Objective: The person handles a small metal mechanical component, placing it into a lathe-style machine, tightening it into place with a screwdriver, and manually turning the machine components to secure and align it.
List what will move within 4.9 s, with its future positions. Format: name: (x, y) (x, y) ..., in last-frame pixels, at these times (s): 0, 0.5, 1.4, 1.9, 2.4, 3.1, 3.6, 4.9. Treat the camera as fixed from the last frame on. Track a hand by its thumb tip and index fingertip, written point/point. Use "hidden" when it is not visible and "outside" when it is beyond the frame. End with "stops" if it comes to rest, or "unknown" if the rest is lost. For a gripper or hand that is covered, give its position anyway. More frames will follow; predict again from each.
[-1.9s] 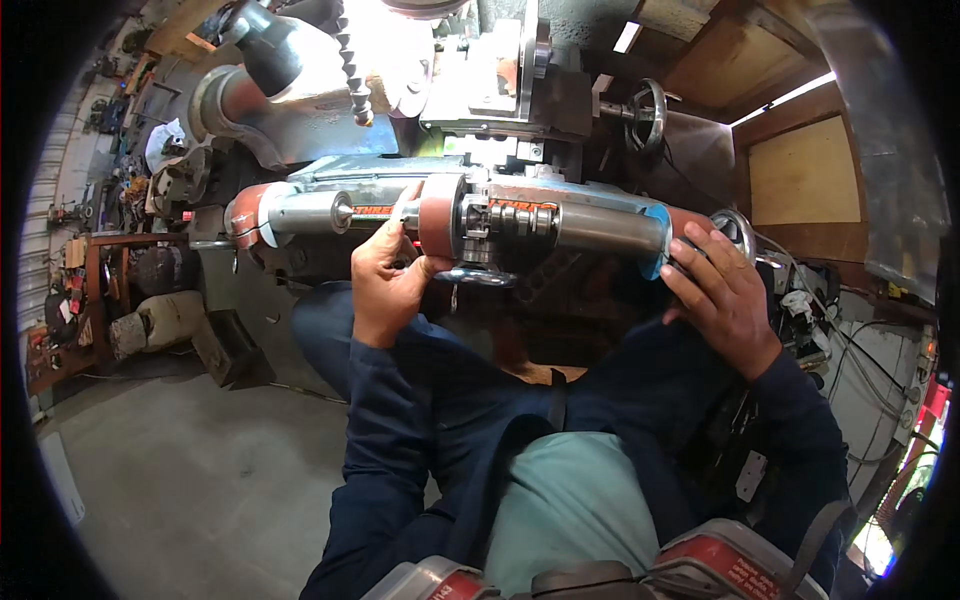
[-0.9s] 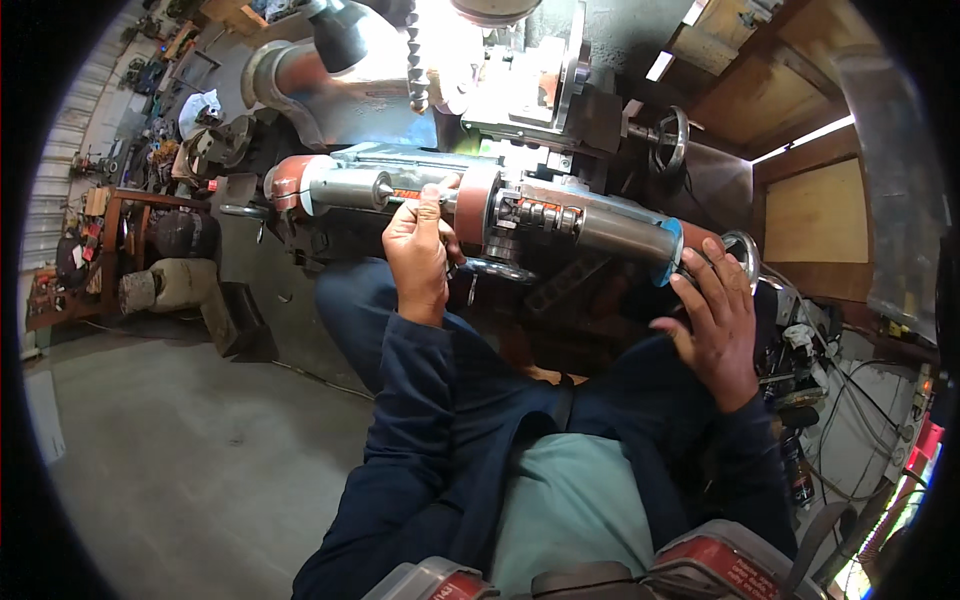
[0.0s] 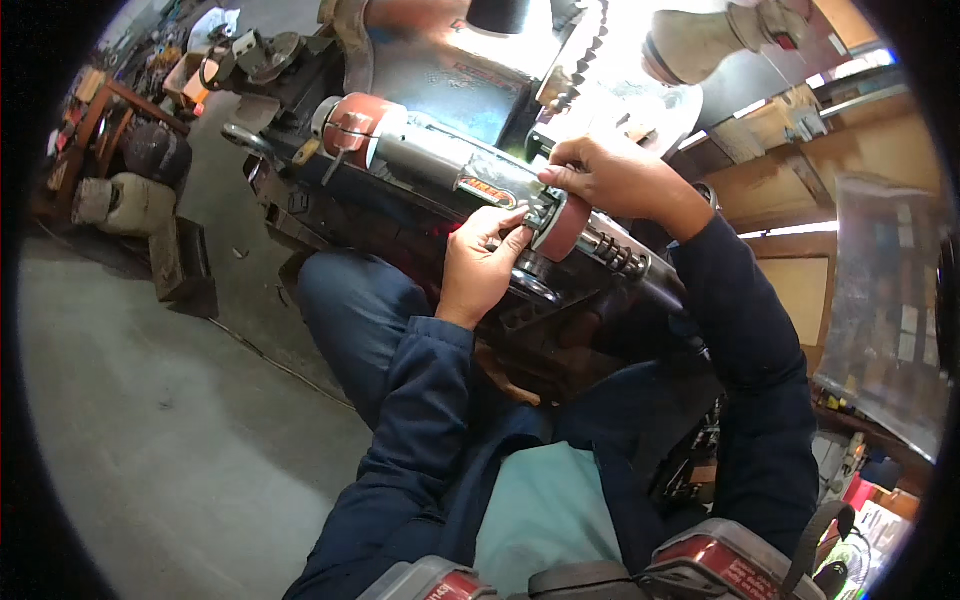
left hand: (526, 230)/(526, 213) (528, 231)/(515, 196) (532, 235)/(528, 230) (531, 231)/(526, 228) (533, 233)/(530, 232) stops
right hand: (546, 176)/(560, 174) (549, 181)/(554, 183) (558, 188)/(567, 185) (556, 184)/(565, 188) (559, 176)/(568, 182) (563, 185)/(570, 188) stops

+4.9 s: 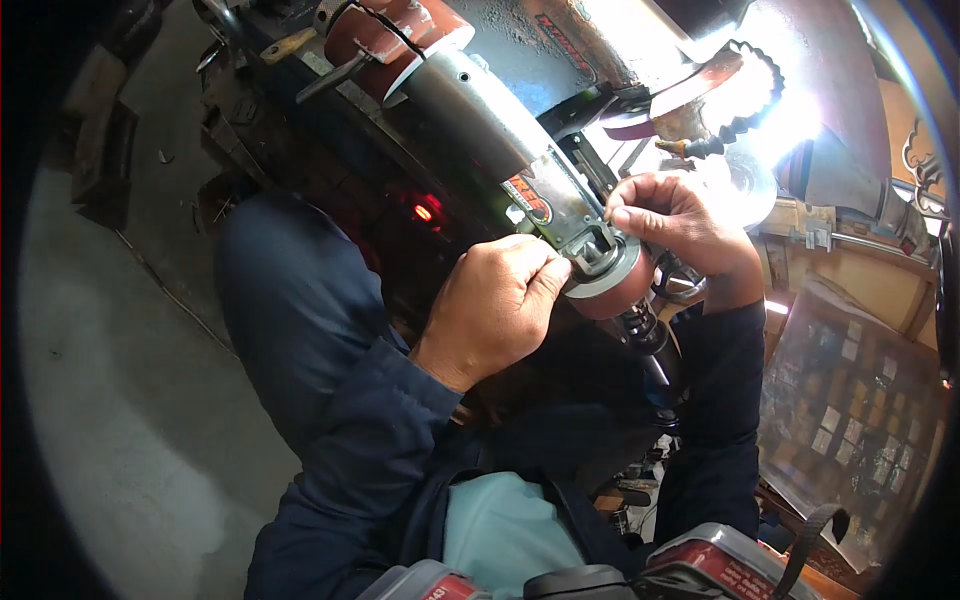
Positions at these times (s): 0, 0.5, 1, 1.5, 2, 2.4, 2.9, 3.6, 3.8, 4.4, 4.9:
small steel camshaft: hidden hidden (484, 230) (540, 215) (547, 218) (552, 220) (550, 190) (553, 194) (556, 189) (560, 192) (573, 197)
round metal tailstock knob: (333, 12) (333, 12) (333, 12) (333, 12) (333, 12) (333, 12) (333, 12) (333, 12) (333, 12) (343, 10) (356, 12)
left hand: (562, 269)/(557, 264) (561, 267)/(572, 247) (472, 249)/(456, 175) (510, 213)/(518, 178) (547, 215)/(532, 229) (410, 164)/(452, 203) (259, 89)/(310, 93) (150, 25)/(241, 5) outside outside outside
right hand: (613, 218)/(612, 221) (607, 217)/(606, 224) (616, 176)/(615, 184) (576, 259)/(572, 192) (559, 168)/(559, 152) (529, 193)/(540, 160) (527, 211)/(543, 170) (542, 219)/(545, 176) (546, 217)/(550, 178) (547, 219)/(546, 183) (546, 221)/(554, 181)

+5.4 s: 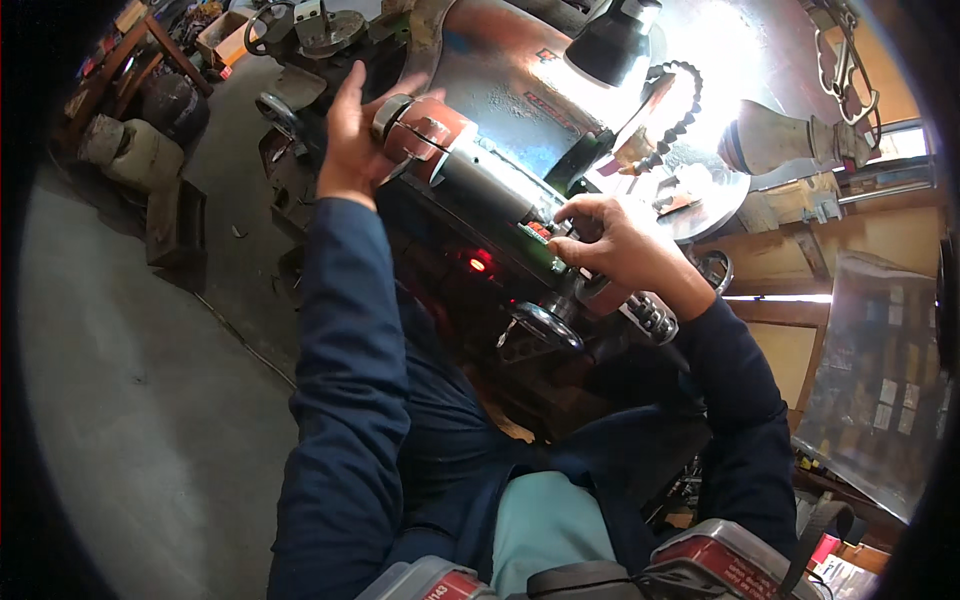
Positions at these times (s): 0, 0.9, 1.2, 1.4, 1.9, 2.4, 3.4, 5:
left hand: (349, 68)/(421, 85) (314, 83)/(363, 91) (420, 74)/(439, 102) (418, 86)/(437, 91) (340, 82)/(374, 109) (312, 87)/(388, 111) (412, 91)/(421, 84) (273, 75)/(284, 72)
right hand: (556, 252)/(563, 222) (560, 251)/(564, 224) (562, 255)/(569, 226) (563, 253)/(570, 224) (564, 254)/(571, 226) (565, 254)/(571, 226) (567, 255)/(572, 228) (648, 452)/(685, 456)

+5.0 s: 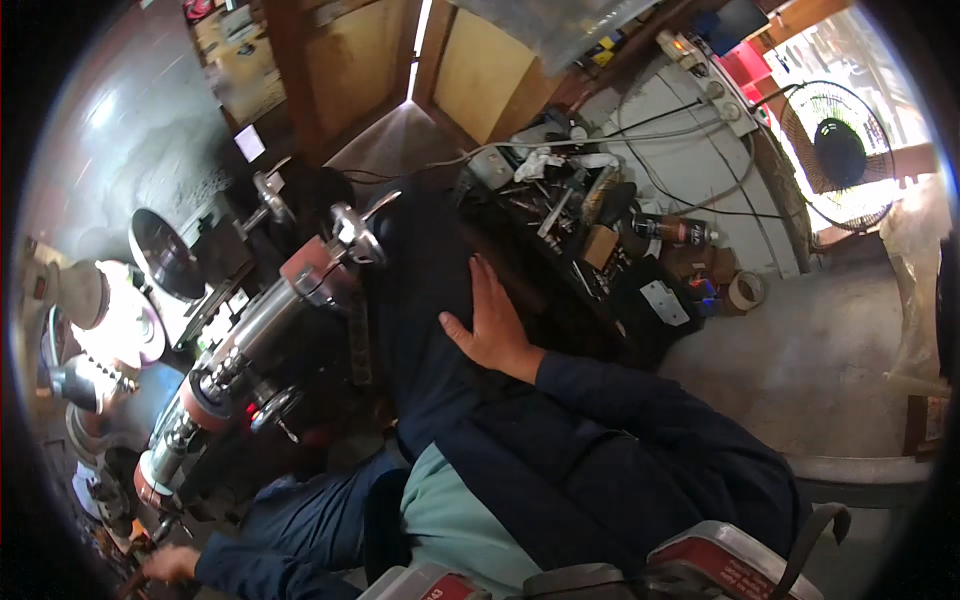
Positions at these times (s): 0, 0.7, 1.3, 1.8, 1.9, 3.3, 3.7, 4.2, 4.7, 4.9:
dark blue-handled screwdriver: hidden hidden hidden (666, 253) (651, 254) (552, 173) hidden hidden hidden hidden
left hand: (140, 530)/(138, 518) (133, 496)/(135, 477) (163, 502)/(177, 492) (153, 516)/(164, 501) (150, 515)/(158, 503) (156, 495)/(158, 494) (174, 477)/(159, 491) (186, 482)/(162, 495) (181, 493)/(159, 503) (245, 399)/(219, 384)
right hand: (446, 315)/(480, 259) (459, 300)/(481, 258) (566, 249)/(587, 236) (673, 235)/(660, 236) (658, 230)/(646, 234) (551, 184)/(563, 156) (441, 181)/(435, 148) (373, 276)/(363, 225) (365, 289)/(337, 224) (364, 288)/(336, 231)

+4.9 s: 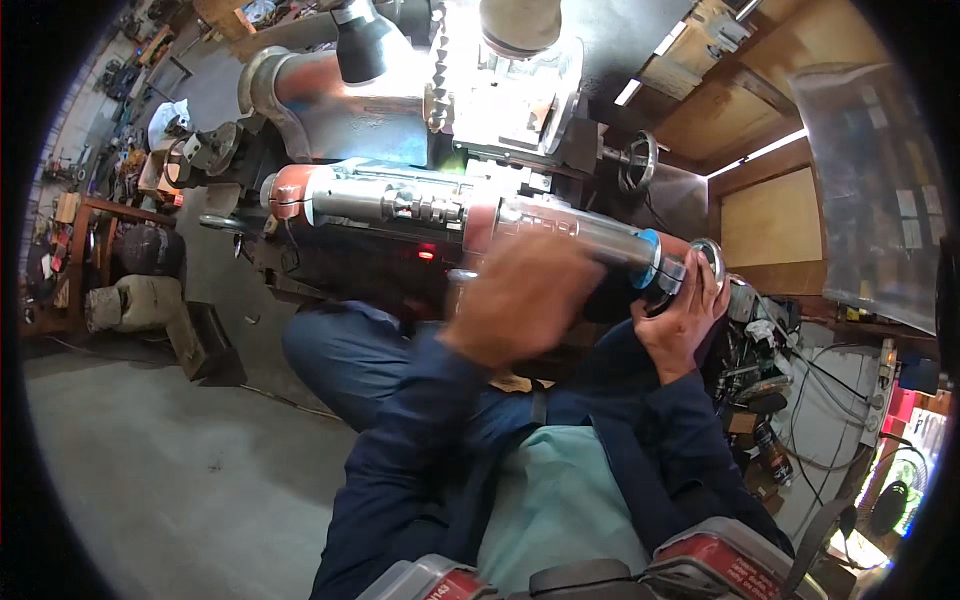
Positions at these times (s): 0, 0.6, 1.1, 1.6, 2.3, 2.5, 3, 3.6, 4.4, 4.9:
left hand: (549, 273)/(567, 247) (659, 298)/(692, 278) (658, 298)/(693, 276) (547, 314)/(522, 278) (630, 338)/(648, 303) (660, 336)/(687, 250) (680, 301)/(691, 270) (671, 296)/(689, 263) (247, 207)/(236, 212) (253, 209)/(233, 181)
right hand: (645, 294)/(686, 250) (642, 287)/(673, 259) (654, 303)/(678, 263) (642, 299)/(672, 226) (670, 330)/(668, 260) (672, 325)/(670, 271) (679, 302)/(689, 280) (669, 289)/(680, 272) (787, 420)/(798, 422) (694, 436)/(699, 440)

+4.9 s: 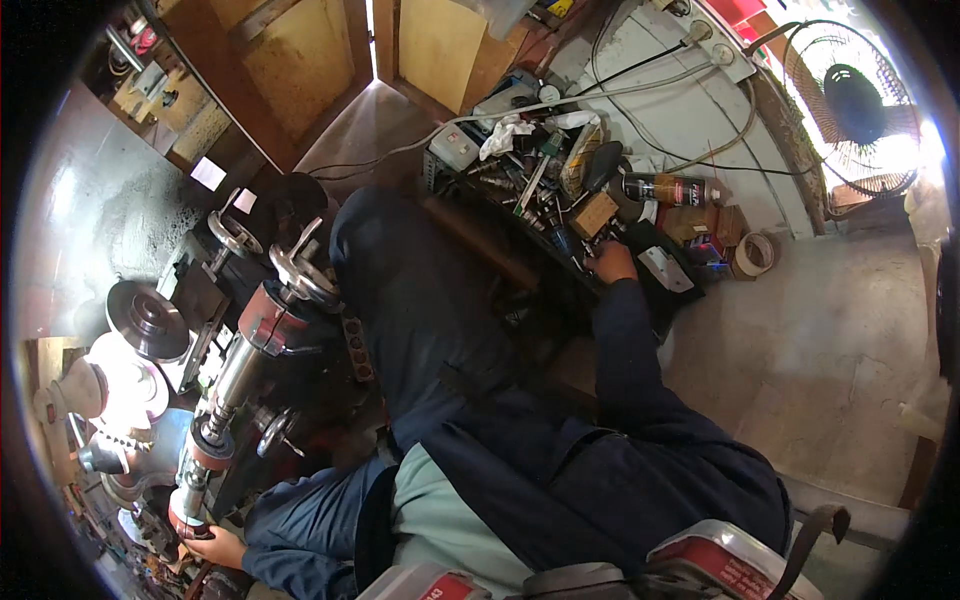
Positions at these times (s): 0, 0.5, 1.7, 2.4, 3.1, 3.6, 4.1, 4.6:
dark blue-handled screwdriver: (561, 235) (561, 235) (446, 211) (333, 337) (257, 437) (266, 448) (172, 483) (143, 540)
left hand: (201, 527)/(179, 532) (197, 519)/(180, 528) (327, 321)/(243, 311) (292, 368)/(261, 337) (256, 442)/(247, 434) (276, 453)/(258, 444) (210, 507)/(155, 501) (189, 524)/(213, 503)
right hand: (587, 258)/(599, 251) (571, 253)/(581, 246) (444, 224)/(440, 182) (345, 366)/(324, 343) (283, 438)/(245, 413) (291, 439)/(250, 425) (180, 481)/(157, 447) (149, 547)/(128, 544)

